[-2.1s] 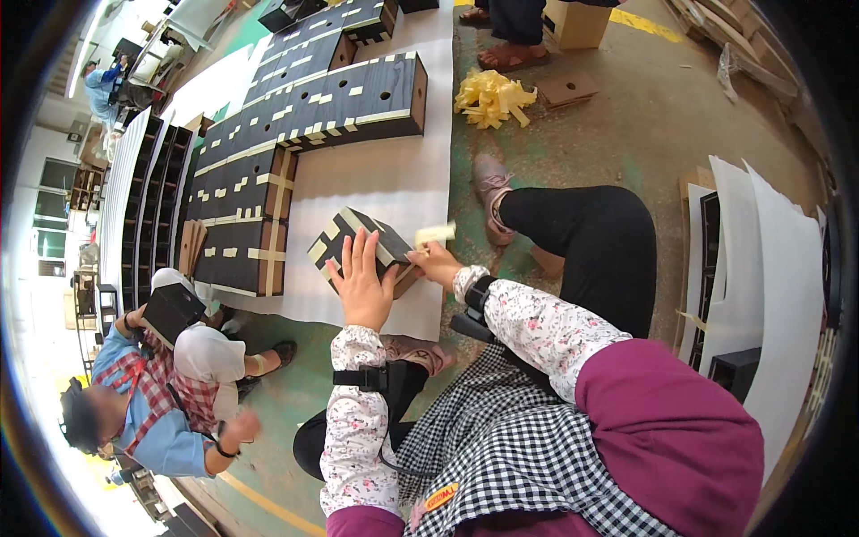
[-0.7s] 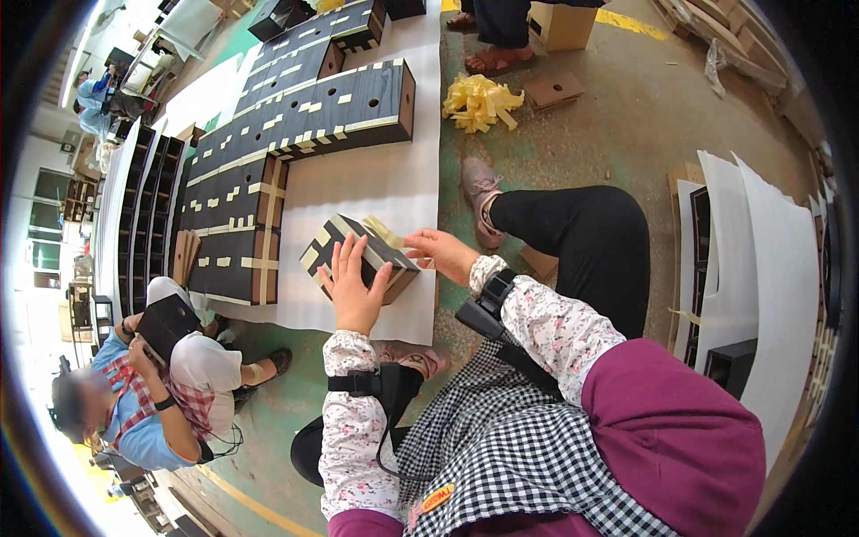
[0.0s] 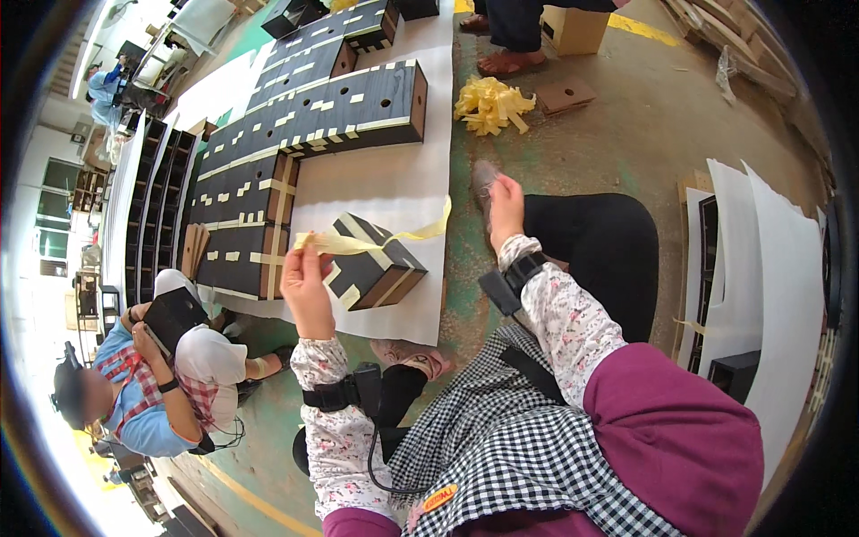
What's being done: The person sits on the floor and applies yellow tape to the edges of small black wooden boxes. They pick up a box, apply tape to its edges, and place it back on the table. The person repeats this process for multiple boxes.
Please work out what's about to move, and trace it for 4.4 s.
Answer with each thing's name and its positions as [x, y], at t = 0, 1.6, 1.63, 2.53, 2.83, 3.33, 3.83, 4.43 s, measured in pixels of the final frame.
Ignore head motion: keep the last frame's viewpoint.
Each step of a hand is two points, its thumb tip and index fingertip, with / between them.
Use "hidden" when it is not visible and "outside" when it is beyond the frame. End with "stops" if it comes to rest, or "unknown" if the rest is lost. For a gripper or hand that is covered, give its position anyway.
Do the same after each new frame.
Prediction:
small black wooden box: [372, 262] [367, 258] [367, 258] [367, 259] [365, 257] [355, 251] stops
brown wooden panel with hole: [393, 286] [399, 283] [398, 283] [395, 276] [393, 271] [385, 255] stops
bunch of yellow masking tape strips: [365, 243] [473, 253] [477, 257] [408, 317] [425, 289] [398, 277] [421, 363] [396, 248]
left hand: [312, 247]/[317, 236] [385, 254]/[360, 224] [385, 254]/[360, 223] [380, 244]/[351, 219] [384, 251]/[346, 216] [377, 237]/[328, 216] stops
right hand: [491, 182]/[496, 177] [416, 263]/[405, 260] [417, 264]/[407, 261] [437, 308]/[427, 313] [458, 281]/[457, 279] [400, 276]/[404, 268] [419, 357]/[426, 352] [388, 262]/[392, 257]

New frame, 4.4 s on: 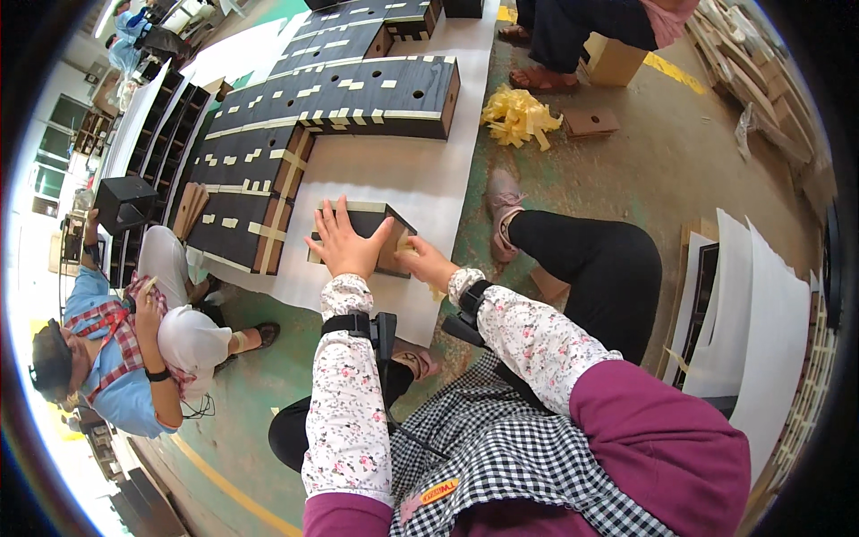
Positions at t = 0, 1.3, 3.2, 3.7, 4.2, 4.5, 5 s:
small black wooden box: [362, 239] [367, 238] [335, 275] stops
brown wooden panel with hole: [396, 248] [681, 123] hidden hidden hidden hidden hidden
bunch of yellow masking tape strips: [405, 243] [683, 129] [381, 298] [388, 287] [397, 296] [403, 293] [386, 282]
left hand: [391, 222]/[341, 197] [371, 215]/[334, 198] [358, 287]/[382, 278] [371, 289]/[372, 289] [374, 285]/[377, 288] [368, 290]/[363, 284] [353, 278]/[344, 260]
right hand: [396, 256]/[399, 251] [672, 150]/[674, 127] [388, 311]/[405, 322] [401, 286]/[387, 280] [390, 299]/[380, 282] [392, 290]/[385, 292] [395, 277]/[381, 281]

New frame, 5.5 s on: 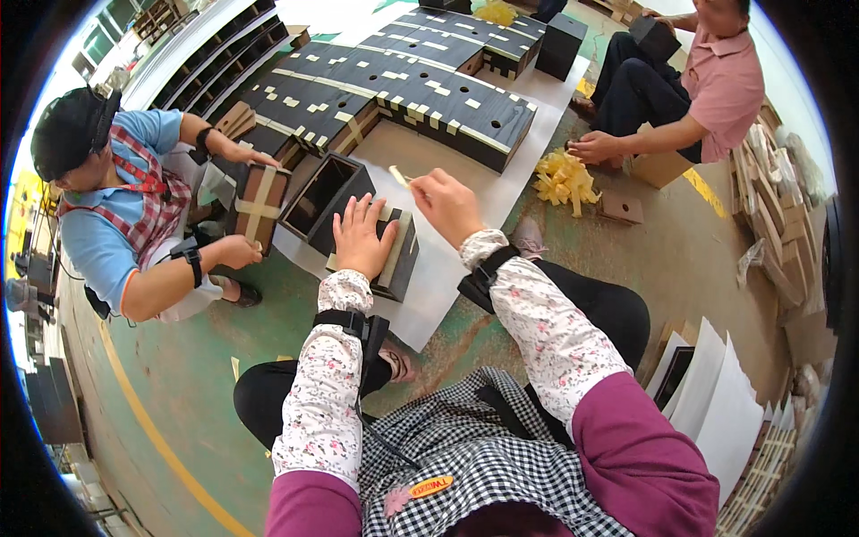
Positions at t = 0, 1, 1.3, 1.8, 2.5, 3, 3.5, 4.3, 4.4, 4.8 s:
bunch of yellow masking tape strips: [400, 177] [408, 209] [395, 201] [418, 178] [416, 234] [504, 344] [426, 219] [411, 228] [413, 231] [427, 224]
left hand: [395, 225]/[381, 202] [389, 221]/[381, 200] [391, 220]/[383, 201] [382, 216]/[373, 198] [387, 214]/[381, 198] [386, 211]/[379, 197] [368, 230]/[346, 212] [382, 210]/[395, 206] [392, 213]/[402, 209] [357, 208]/[354, 194]
right hand: [418, 193]/[419, 188] [432, 220]/[424, 213] [421, 220]/[414, 210] [437, 204]/[427, 199] [425, 255]/[418, 247] [532, 359]/[517, 351] [444, 233]/[443, 242] [438, 232]/[425, 231] [442, 227]/[422, 230] [442, 224]/[433, 212]

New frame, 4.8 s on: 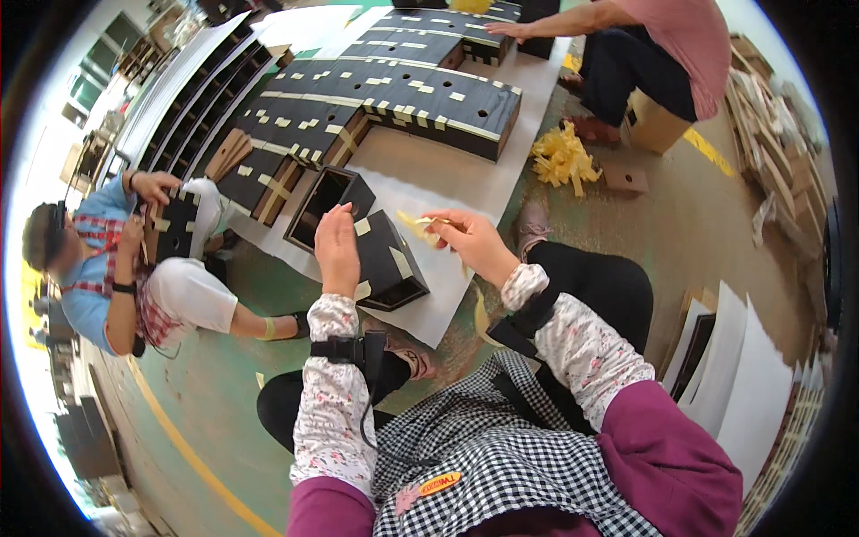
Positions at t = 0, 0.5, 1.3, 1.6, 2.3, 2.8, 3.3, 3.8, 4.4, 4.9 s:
bunch of yellow masking tape strips: [419, 226] [396, 230] [389, 229] [402, 227] [391, 219] [413, 232] [417, 225] [411, 263] [440, 397] [409, 293]
left hand: [351, 219]/[347, 206] [369, 234]/[357, 220] [370, 234]/[357, 219] [369, 234]/[356, 221] [366, 234]/[353, 221] [363, 233]/[353, 220] [361, 236]/[350, 221] [362, 235]/[353, 219] [370, 231]/[363, 214] [396, 236]/[359, 216]
right hand: [433, 223]/[423, 213] [411, 258]/[400, 250] [399, 256]/[389, 249] [413, 249]/[404, 246] [408, 250]/[395, 240] [426, 256]/[415, 250] [431, 254]/[419, 249] [430, 288]/[419, 283] [450, 391]/[442, 392] [402, 291]/[403, 307]

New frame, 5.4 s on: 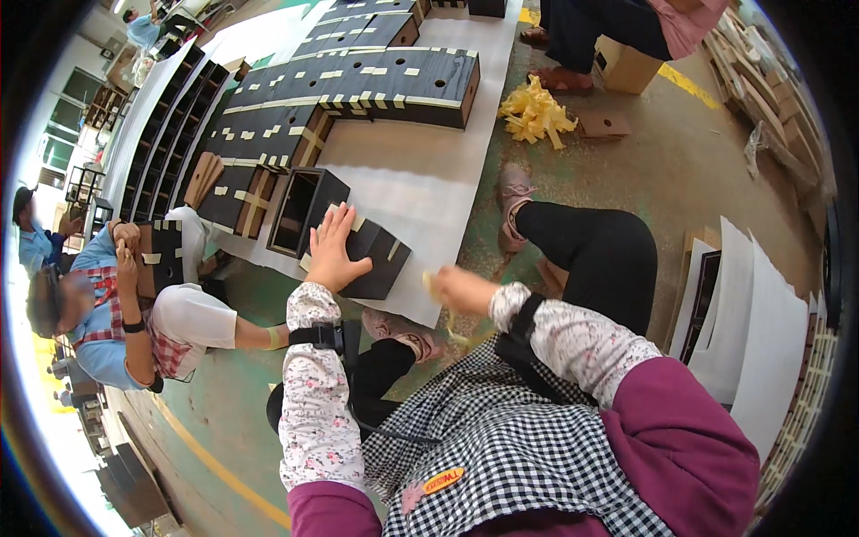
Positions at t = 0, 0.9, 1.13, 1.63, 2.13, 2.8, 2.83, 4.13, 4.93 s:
bunch of yellow masking tape strips: [432, 283] [400, 274] [400, 270] [398, 257] [405, 230] [402, 226] [400, 227] hidden hidden
left hand: [370, 259]/[353, 207] [374, 255]/[351, 214] [373, 255]/[351, 213] [375, 254]/[349, 213] [373, 276]/[357, 229] [377, 280]/[365, 232] [376, 281]/[362, 231] [389, 252]/[344, 214] [390, 246]/[344, 211]
right hand: [435, 294]/[437, 294] [389, 265]/[391, 273] [390, 263]/[391, 269] [394, 264]/[400, 268] [411, 229]/[417, 228] [412, 197]/[408, 197] [411, 196]/[407, 196] [370, 237]/[369, 224] [366, 229]/[368, 221]

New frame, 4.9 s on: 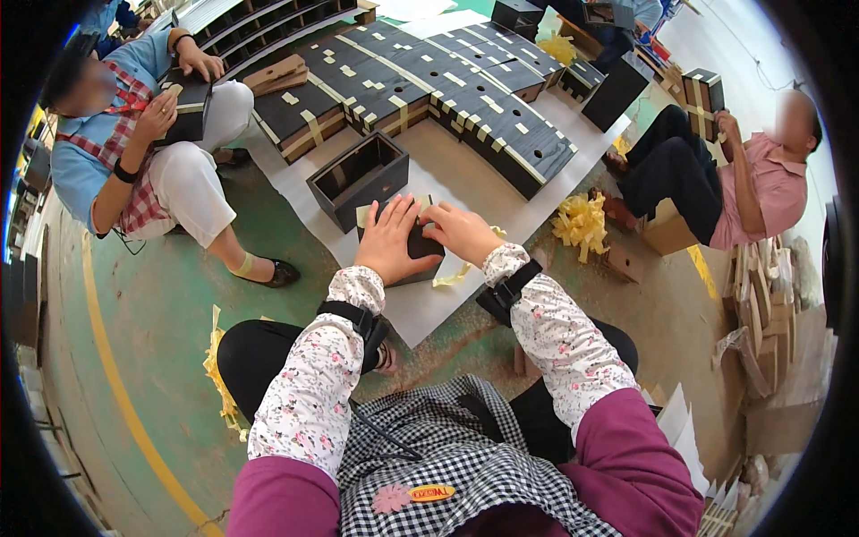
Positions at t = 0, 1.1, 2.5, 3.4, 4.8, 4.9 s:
small black wooden box: hidden hidden [401, 269] [393, 256] [389, 253] [388, 249]
brown wooden panel with hole: hidden hidden [423, 278] [394, 267] [409, 270] [418, 287]
bunch of yellow masking tape strips: hidden hidden [443, 285] [429, 279] [407, 307] [427, 311]
left hand: [437, 260]/[418, 203] [433, 265]/[414, 206] [401, 286]/[403, 238] [382, 261]/[393, 208] [395, 254]/[395, 212] [398, 246]/[394, 209]
right hand: [428, 232]/[433, 226] [433, 238]/[430, 232] [437, 263]/[433, 267] [419, 297]/[423, 275] [395, 293]/[395, 285] [415, 301]/[421, 298]

